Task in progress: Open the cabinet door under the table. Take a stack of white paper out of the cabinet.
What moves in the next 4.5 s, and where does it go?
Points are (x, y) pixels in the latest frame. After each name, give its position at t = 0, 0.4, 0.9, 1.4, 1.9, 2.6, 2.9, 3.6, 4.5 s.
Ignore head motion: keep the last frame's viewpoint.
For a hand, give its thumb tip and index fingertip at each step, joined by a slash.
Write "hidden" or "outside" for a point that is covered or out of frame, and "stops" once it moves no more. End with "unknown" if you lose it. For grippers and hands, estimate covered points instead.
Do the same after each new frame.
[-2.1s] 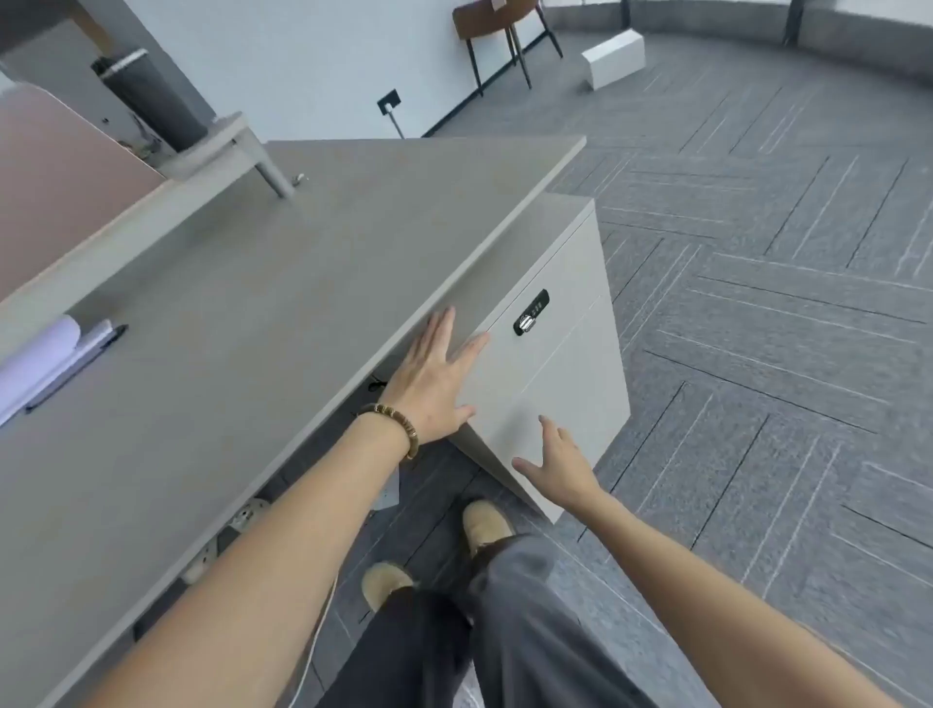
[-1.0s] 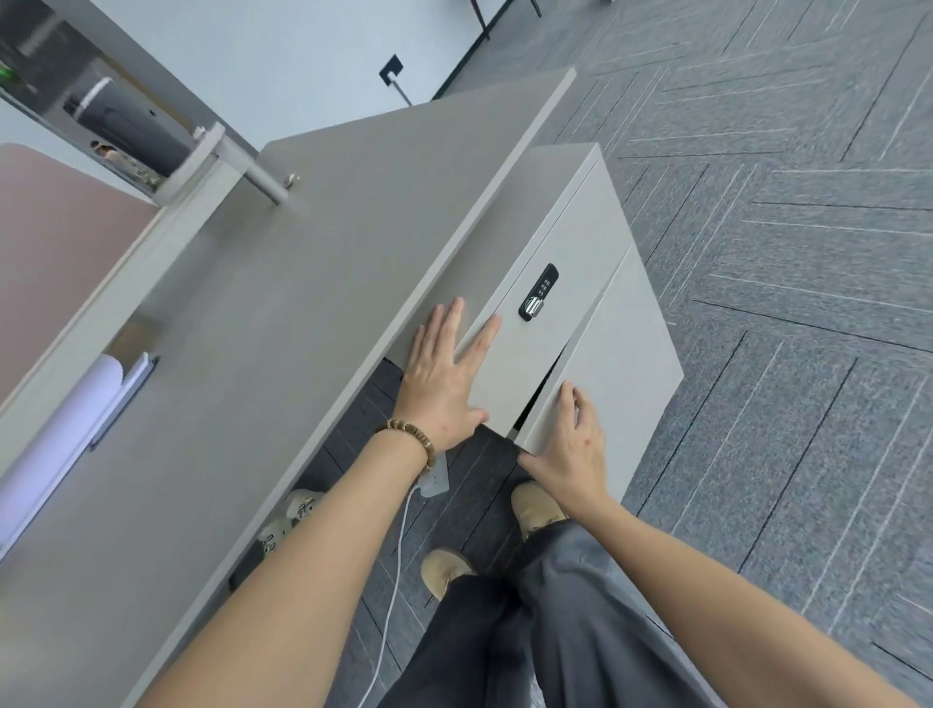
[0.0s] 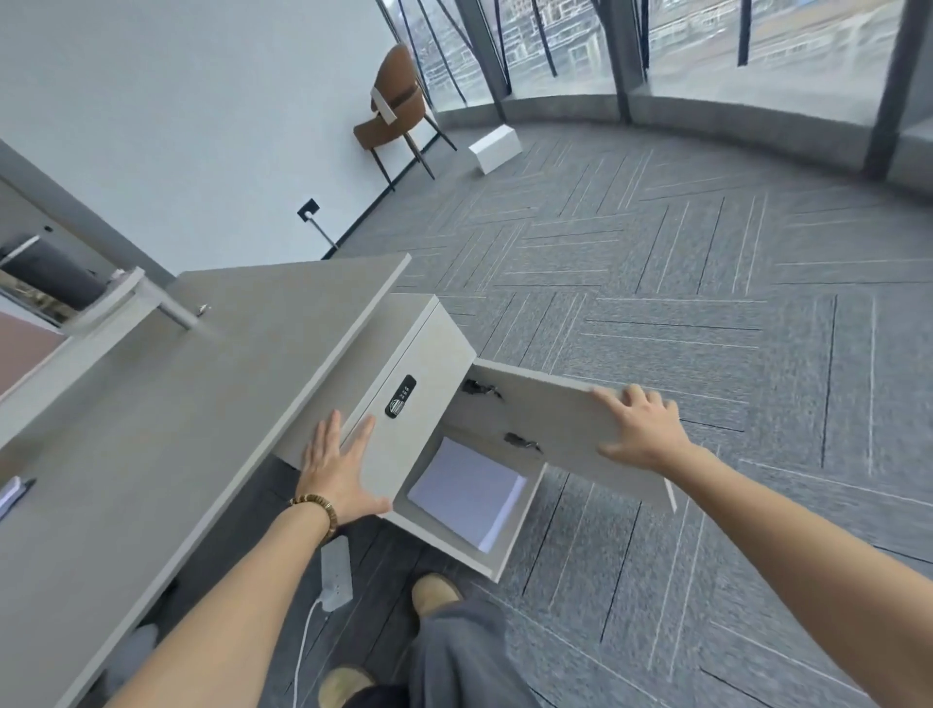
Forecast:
light grey cabinet door: (569, 426) (570, 420) (572, 415) (588, 403) stops
stack of white paper: (466, 492) (466, 492) (466, 492) (466, 492) (466, 492) (466, 492) (465, 484) (469, 488) (487, 497)
left hand: (392, 504)/(364, 411) (393, 501)/(364, 414) (403, 484)/(374, 427) (444, 480)/(424, 443) (471, 501)/(452, 486) (485, 514)/(460, 514) (488, 516)/(455, 518) (498, 520)/(460, 530) (515, 534)/(478, 541)
right hand: (599, 446)/(594, 389) (566, 429)/(596, 363) (571, 422)/(593, 361) (537, 448)/(560, 418) (503, 477)/(517, 453) (503, 487)/(512, 471) (502, 491)/(510, 468) (507, 485)/(520, 474) (532, 495)/(534, 487)

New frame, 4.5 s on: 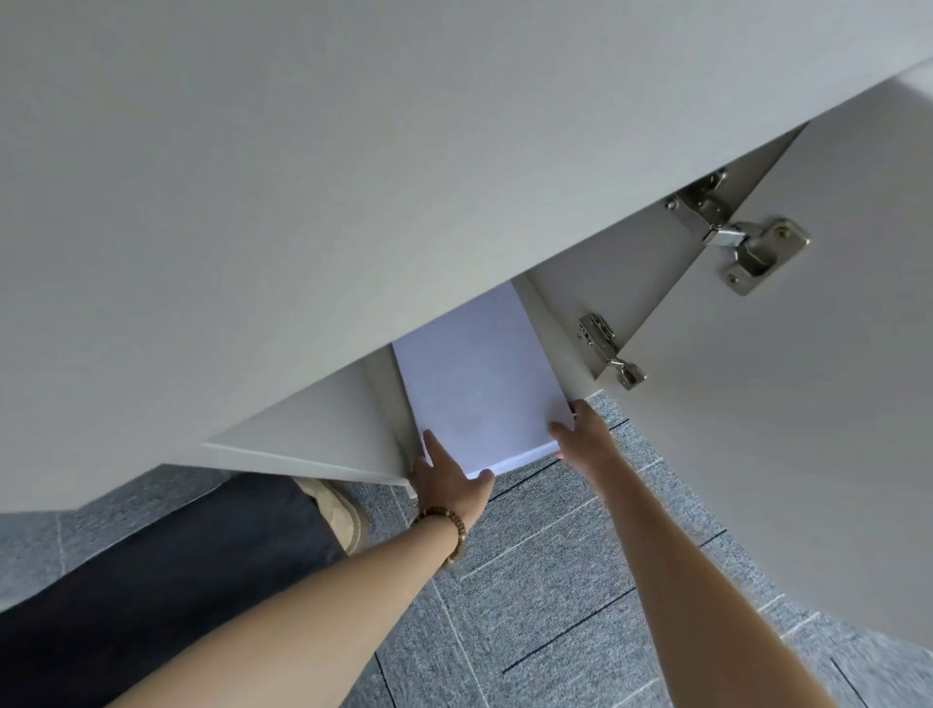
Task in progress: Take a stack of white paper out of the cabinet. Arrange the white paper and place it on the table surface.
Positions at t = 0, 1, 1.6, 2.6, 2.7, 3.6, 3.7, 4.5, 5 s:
stack of white paper: (481, 382) (501, 451) (494, 535) hidden hidden hidden hidden hidden hidden
left hand: (488, 469)/(424, 430) (479, 515)/(465, 497) (445, 610)/(416, 538) unknown
right hand: (551, 426)/(559, 412) (532, 474)/(570, 467) (538, 567)/(589, 546) unknown

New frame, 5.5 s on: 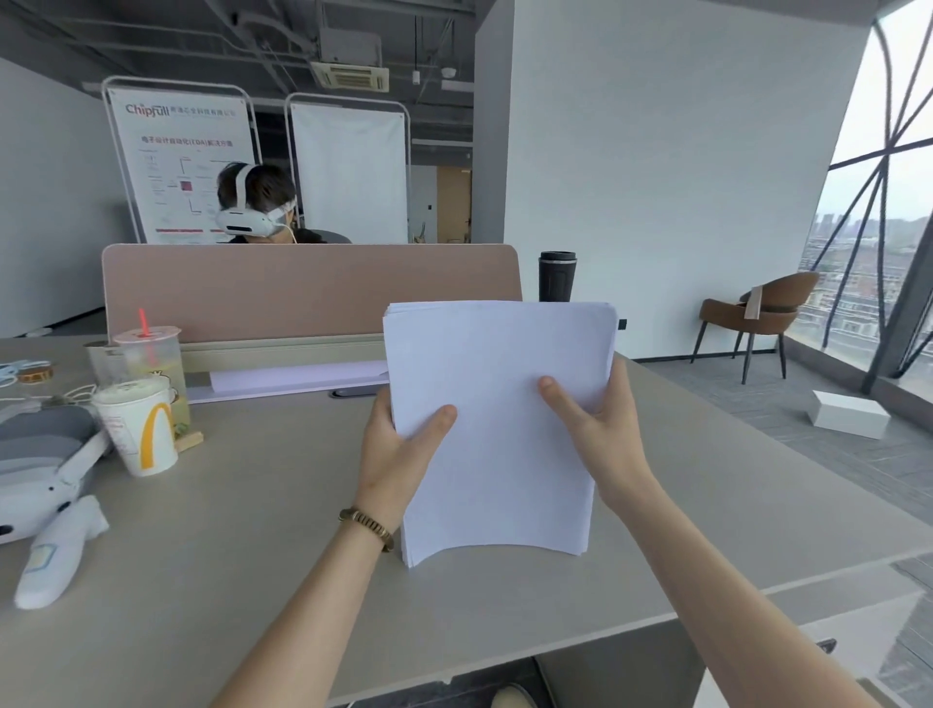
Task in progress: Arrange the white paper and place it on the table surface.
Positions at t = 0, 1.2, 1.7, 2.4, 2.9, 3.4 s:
stack of white paper: (499, 426) (505, 430) (582, 440) (630, 432) (629, 418) (626, 415)
left hand: (451, 410)/(430, 385) (472, 493)/(453, 473) (560, 482)/(532, 466) (619, 448)/(592, 439) (622, 428)/(590, 420) (617, 421)/(571, 413)
right hand: (543, 378)/(570, 356) (542, 481)/(557, 471) (628, 467)/(648, 460) (666, 438)/(678, 409) (659, 423)/(670, 402) (665, 419)/(673, 411)

